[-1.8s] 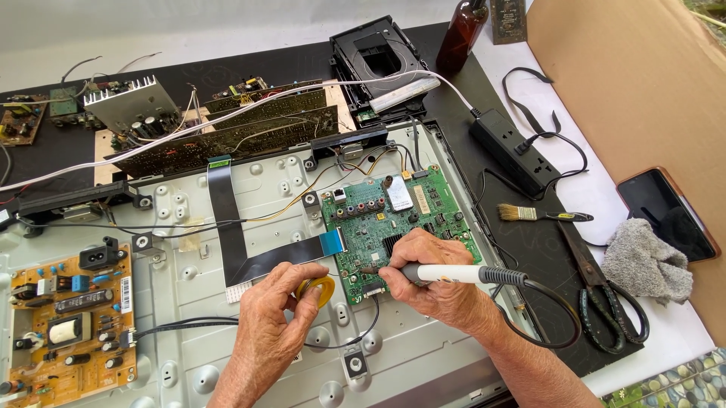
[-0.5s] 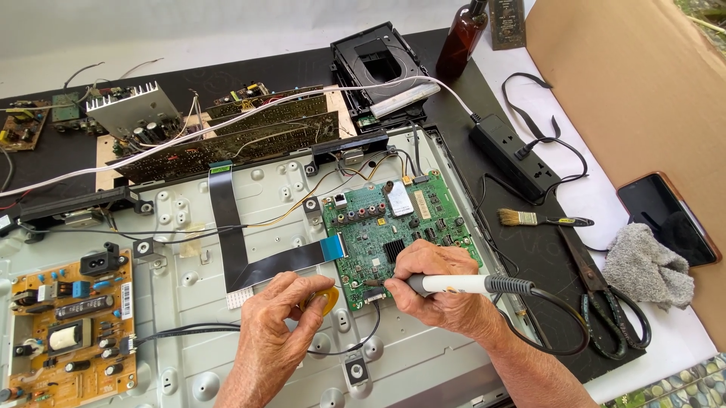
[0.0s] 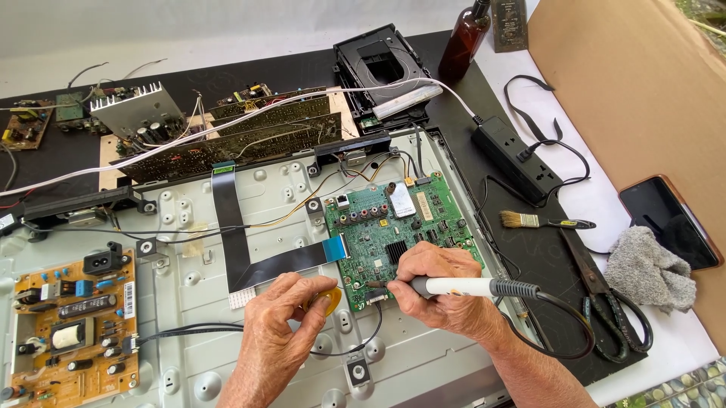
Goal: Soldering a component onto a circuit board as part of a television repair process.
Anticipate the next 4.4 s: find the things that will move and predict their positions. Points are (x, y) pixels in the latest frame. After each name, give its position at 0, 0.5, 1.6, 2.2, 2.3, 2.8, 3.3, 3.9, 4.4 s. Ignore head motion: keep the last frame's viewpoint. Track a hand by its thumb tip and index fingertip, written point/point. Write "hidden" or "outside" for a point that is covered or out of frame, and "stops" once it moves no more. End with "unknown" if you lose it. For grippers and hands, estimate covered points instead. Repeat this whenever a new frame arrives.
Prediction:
white and grey soldering iron: (450, 286) (451, 287) (451, 279) (451, 283) (451, 284) (452, 285) (452, 289) (447, 314) (446, 316)
right hand: (390, 281)/(404, 279) (390, 283)/(405, 280) (392, 278)/(406, 277) (391, 282)/(406, 280) (390, 282)/(406, 280) (392, 282)/(407, 281) (390, 285)/(407, 283) (384, 297)/(400, 296) (384, 297)/(400, 297)

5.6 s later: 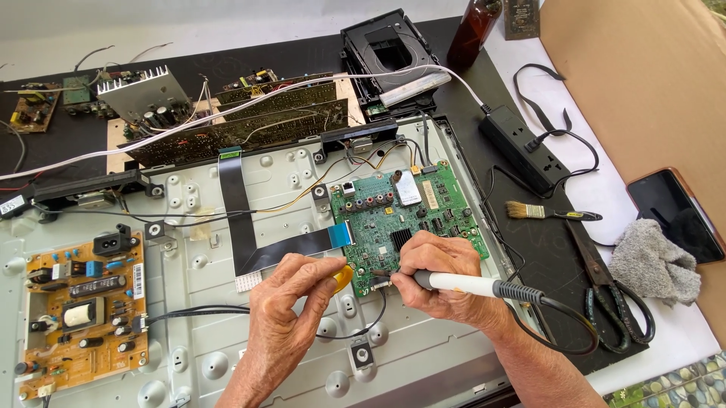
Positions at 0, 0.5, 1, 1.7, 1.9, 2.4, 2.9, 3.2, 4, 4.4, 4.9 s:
white and grey soldering iron: (454, 282) (469, 270) (462, 273) (463, 271) (458, 274) (457, 273) (463, 270) stops
left hand: (331, 278)/(343, 261) (335, 278)/(345, 260) (335, 277)/(344, 258) (338, 280)/(347, 262) stops
right hand: (393, 271)/(407, 272) (404, 262)/(418, 266) (399, 267)/(413, 267) (399, 265)/(413, 264) (396, 266)/(412, 265) (397, 266)/(413, 265) (403, 262)/(416, 264) (403, 262)/(417, 262) (400, 262)/(415, 262) (400, 263)/(415, 262) (406, 257)/(417, 259)

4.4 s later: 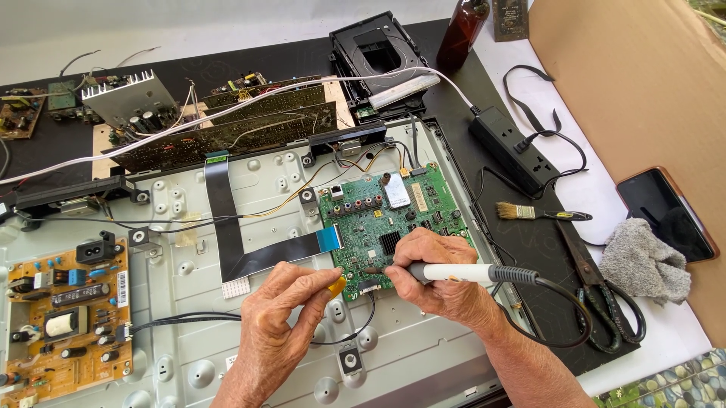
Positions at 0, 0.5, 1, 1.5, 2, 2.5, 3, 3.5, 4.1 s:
white and grey soldering iron: (448, 272) (451, 270) (451, 209) (411, 183) (419, 173) (459, 157) (437, 169) (442, 187) (439, 190)
small yellow solder spool: (335, 286) (333, 284) (313, 237) (253, 253) (223, 262) (324, 216) (337, 222) stops
left hand: (333, 288)/(340, 273) (328, 285)/(336, 268) (308, 229)/(313, 214) (235, 256)/(236, 233) (223, 259)/(227, 234) (324, 215)/(337, 201) (332, 223)/(342, 206) (339, 224)/(349, 204) (340, 226)/(349, 210)
right hand: (387, 267)/(402, 266) (394, 261)/(405, 262) (389, 210)/(394, 195) (369, 178)/(360, 180) (349, 184)/(354, 158) (405, 163)/(412, 166) (388, 180)/(398, 181) (394, 189)/(402, 189) (393, 190)/(400, 191)

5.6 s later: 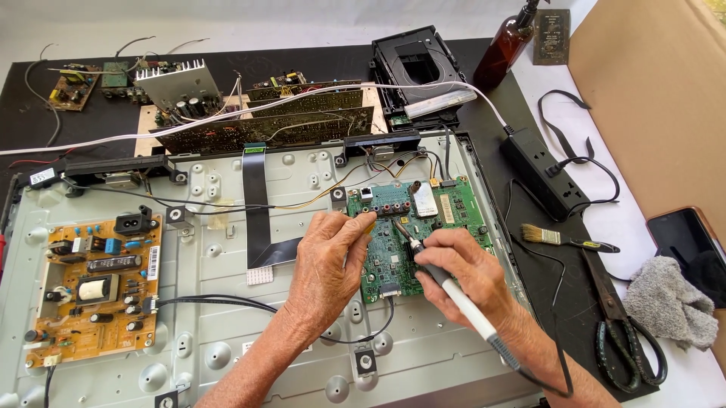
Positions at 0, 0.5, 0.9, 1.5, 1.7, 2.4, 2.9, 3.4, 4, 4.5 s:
white and grey soldering iron: (456, 294) (447, 299) (442, 300) (436, 303) (434, 303) (454, 299) (458, 297) (452, 301) (451, 299) (445, 299)
small yellow solder spool: (368, 223) (369, 227) (374, 229) (380, 224) (386, 213) (378, 217) (382, 218) stops
left hand: (366, 233)/(374, 216) (368, 240)/(373, 214) (371, 241)/(378, 217) (377, 229)/(385, 205) (386, 214)/(392, 195) (377, 218)/(382, 200) (378, 222)/(384, 202) (379, 224)/(387, 204) stops
right hand: (421, 272)/(418, 261) (419, 274)/(418, 267) (417, 273)/(415, 268) (408, 287)/(407, 273) (407, 286)/(406, 273) (431, 275)/(422, 268) (432, 274)/(424, 268) (428, 275)/(421, 267) (426, 273)/(421, 265) (421, 277)/(416, 269)

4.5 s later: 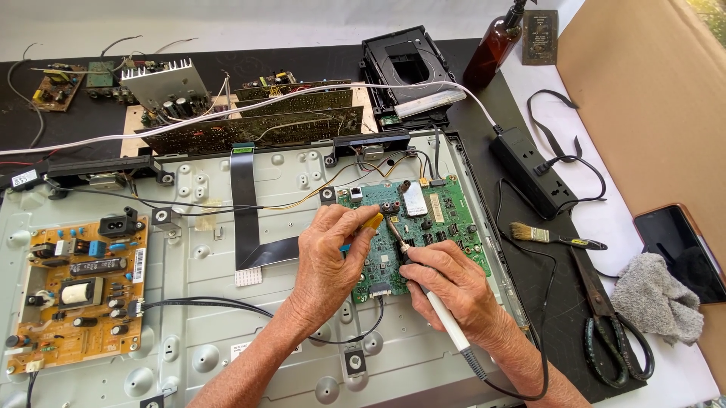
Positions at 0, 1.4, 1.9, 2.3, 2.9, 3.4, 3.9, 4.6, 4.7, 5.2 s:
small yellow solder spool: (373, 221) (347, 213) (343, 214) (343, 215) (346, 215) (339, 215) (336, 213) stops
left hand: (370, 225)/(377, 206) (343, 220)/(350, 204) (342, 219)/(345, 204) (342, 218)/(347, 206) (342, 216)/(349, 205) (332, 217)/(343, 210) stops

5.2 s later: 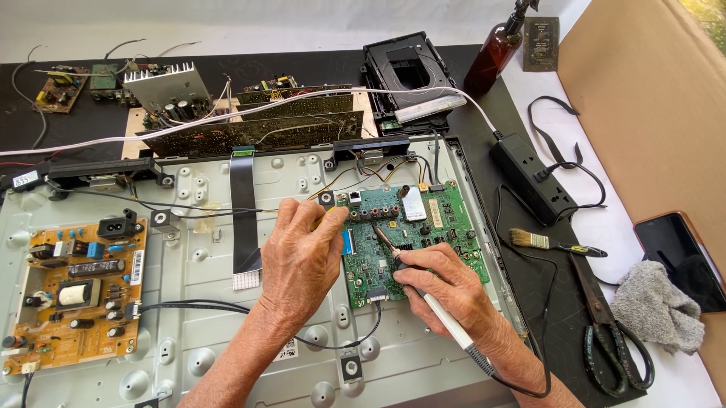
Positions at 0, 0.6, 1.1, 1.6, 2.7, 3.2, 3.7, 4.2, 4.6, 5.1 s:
small yellow solder spool: (334, 212) (332, 211) (336, 211) (335, 212) hidden hidden hidden hidden hidden (313, 221)
left hand: (328, 222)/(342, 214) (324, 223)/(340, 215) (331, 219)/(348, 209) (331, 220)/(346, 209) (328, 214)/(329, 221) (319, 221)/(324, 226) (327, 227)/(325, 233) (320, 221)/(325, 228) (318, 221)/(321, 230) (323, 226)/(326, 226)

